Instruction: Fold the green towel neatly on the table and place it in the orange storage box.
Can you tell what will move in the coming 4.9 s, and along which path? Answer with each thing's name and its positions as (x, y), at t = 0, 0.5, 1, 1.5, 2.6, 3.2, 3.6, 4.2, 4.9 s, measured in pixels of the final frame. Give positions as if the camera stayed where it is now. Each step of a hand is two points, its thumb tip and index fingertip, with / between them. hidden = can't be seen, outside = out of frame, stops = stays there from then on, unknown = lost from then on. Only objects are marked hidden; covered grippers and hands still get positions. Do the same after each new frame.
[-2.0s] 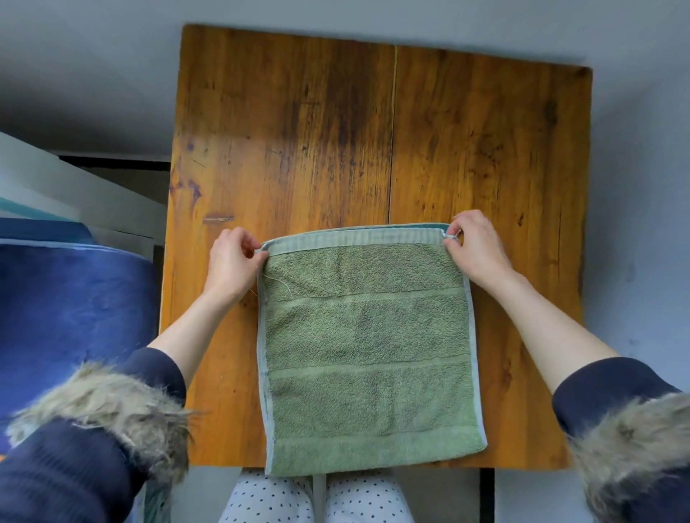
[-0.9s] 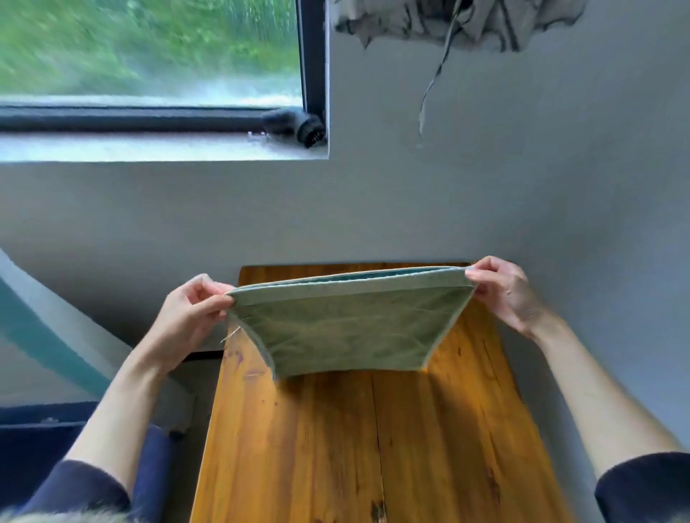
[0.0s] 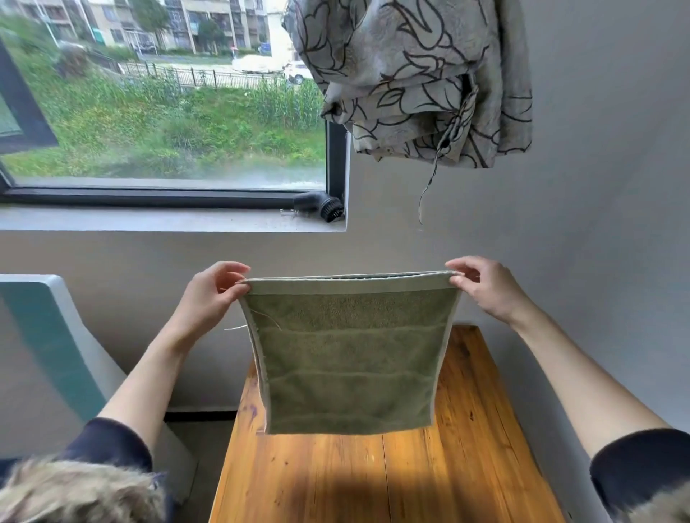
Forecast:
green towel: (348, 358) (357, 358) (361, 498) (362, 470) (361, 462) (360, 464) (362, 466) (362, 465) (351, 455)
left hand: (247, 286)/(251, 275) (261, 365)/(266, 365) outside (286, 430)/(289, 434) (359, 492)/(355, 464) (297, 470)/(295, 444) (308, 441)/(302, 416) (285, 460)/(277, 459) (283, 431)/(284, 432)
right hand: (450, 278)/(443, 268) (460, 344)/(450, 341) outside (434, 440)/(432, 441) (372, 476)/(372, 449) (398, 457)/(407, 430) (389, 442)/(398, 417) (342, 477)/(346, 446) (328, 457)/(341, 425)

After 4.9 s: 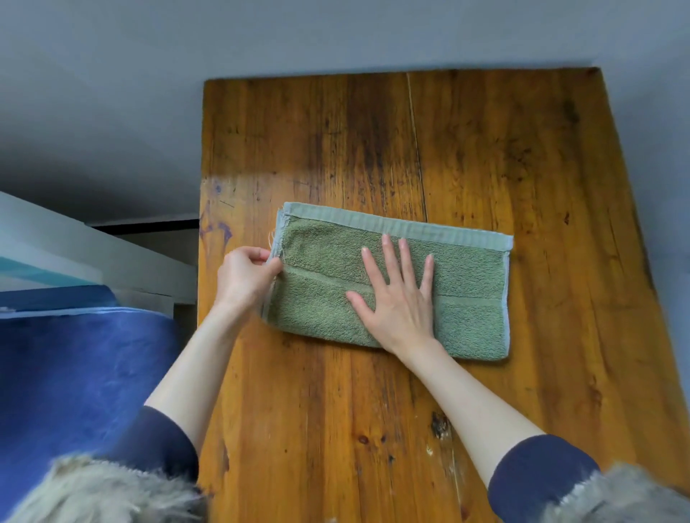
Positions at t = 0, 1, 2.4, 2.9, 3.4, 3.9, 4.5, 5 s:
green towel: (388, 286) (463, 289) (465, 289) (463, 287) (466, 285) (456, 287) (453, 359) outside
left hand: (278, 260)/(279, 262) (465, 283)/(460, 275) (461, 305)/(446, 268) (450, 272)/(444, 235) (424, 277)/(408, 241) (418, 281)/(383, 254) (404, 369)/(388, 336) outside
right hand: (352, 288)/(368, 244) (509, 333)/(496, 319) (507, 307)/(511, 299) (472, 268)/(489, 234) (501, 278)/(518, 245) (495, 284)/(495, 284) (484, 339)/(472, 329) outside/(284, 497)

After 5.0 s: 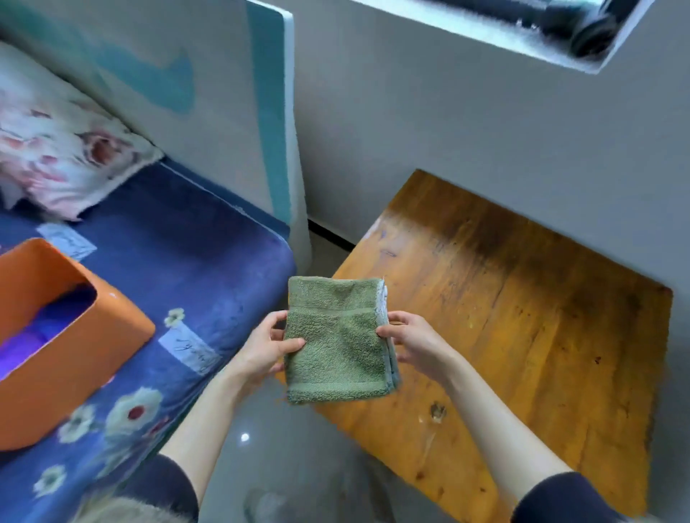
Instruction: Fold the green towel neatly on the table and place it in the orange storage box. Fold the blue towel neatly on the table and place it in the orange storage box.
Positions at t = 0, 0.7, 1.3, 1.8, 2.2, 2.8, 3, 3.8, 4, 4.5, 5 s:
green towel: (339, 339) outside outside outside outside (1, 368) outside outside outside hidden hidden
left hand: (304, 343)/(303, 317) outside outside outside outside (18, 394)/outside (2, 372)/outside outside/(7, 272) (36, 353)/(67, 306) outside unknown
right hand: (374, 332)/(371, 322) outside outside (32, 343)/(30, 343) (25, 361)/outside (42, 372)/(8, 343) (19, 355)/outside (51, 320)/(84, 286) (80, 398)/(127, 366) unknown

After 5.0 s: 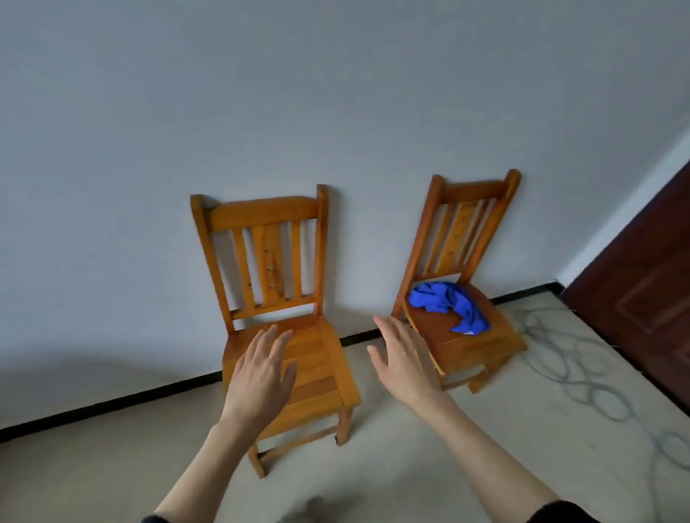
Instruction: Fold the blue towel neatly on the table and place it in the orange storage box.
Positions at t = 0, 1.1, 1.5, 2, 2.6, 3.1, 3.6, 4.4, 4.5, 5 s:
blue towel: (447, 303) (447, 303) (447, 303) (449, 297) (469, 281) (475, 228) (442, 227) outside outside outside
left hand: (296, 358)/(289, 326) (463, 274)/(458, 269) (452, 292)/(445, 288) (449, 287)/(449, 287) (467, 248)/(466, 251) (470, 193)/(469, 195) (427, 197)/(430, 210) outside outside outside
right hand: (370, 342)/(376, 313) (507, 271)/(508, 264) (484, 287)/(481, 283) (459, 292)/(457, 290) (489, 250)/(485, 250) (498, 185)/(494, 186) (453, 170)/(449, 174) (157, 360)/(158, 380) (80, 397)/(86, 414) outside

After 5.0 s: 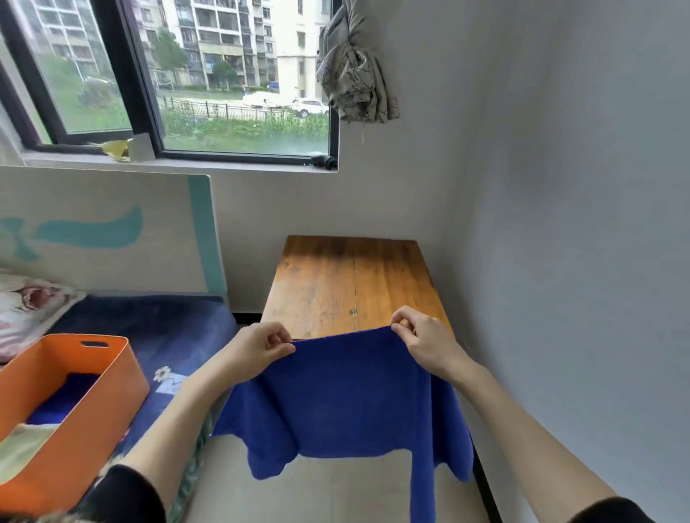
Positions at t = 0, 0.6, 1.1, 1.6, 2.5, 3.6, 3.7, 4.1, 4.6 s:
blue towel: (347, 399) (333, 294) (345, 269) (349, 276) (346, 291) (331, 291) stops
left hand: (290, 346)/(289, 350) (305, 265)/(297, 271) (315, 244)/(309, 248) (321, 245)/(321, 248) (300, 275)/(300, 273) (305, 279)/(304, 273) (305, 281)/(304, 274) (321, 279)/(321, 277) (373, 294)/(375, 282)
right hand: (392, 321)/(389, 328) (378, 254)/(386, 261) (386, 242)/(388, 246) (384, 246)/(383, 250) (323, 295)/(333, 280) (324, 294)/(334, 280) (323, 295)/(334, 280) (362, 282)/(368, 279) (402, 293)/(404, 295)

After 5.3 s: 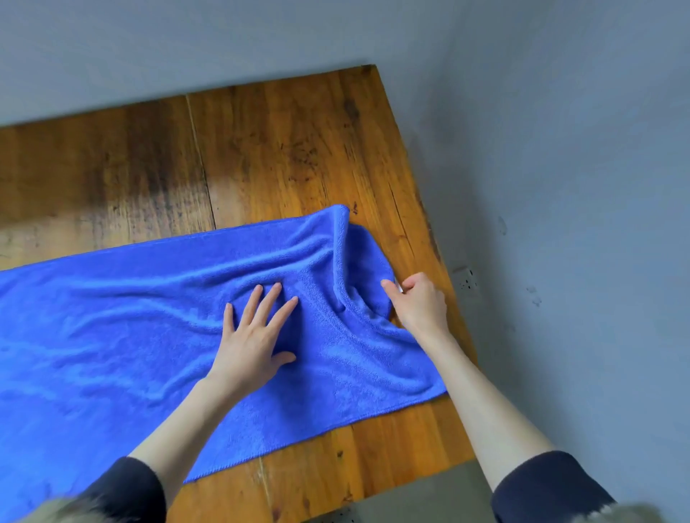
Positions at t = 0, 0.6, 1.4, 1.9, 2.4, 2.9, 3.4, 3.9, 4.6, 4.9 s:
blue towel: (205, 350) (218, 343) (235, 340) (238, 336) (244, 337) (228, 343) (230, 340) (191, 350) outside (18, 419)
left hand: (295, 350)/(292, 292) (298, 328)/(297, 292) (332, 346)/(339, 293) (318, 343)/(352, 301) (331, 364)/(348, 327) (404, 376)/(391, 356) (372, 355)/(370, 361) (300, 375)/(293, 386) outside outside
right hand: (388, 278)/(404, 294) (430, 228)/(440, 230) (460, 290)/(456, 303) (477, 294)/(472, 304) (486, 339)/(492, 348) (398, 342)/(393, 350) (437, 216)/(446, 227) (394, 202)/(395, 208) outside outside

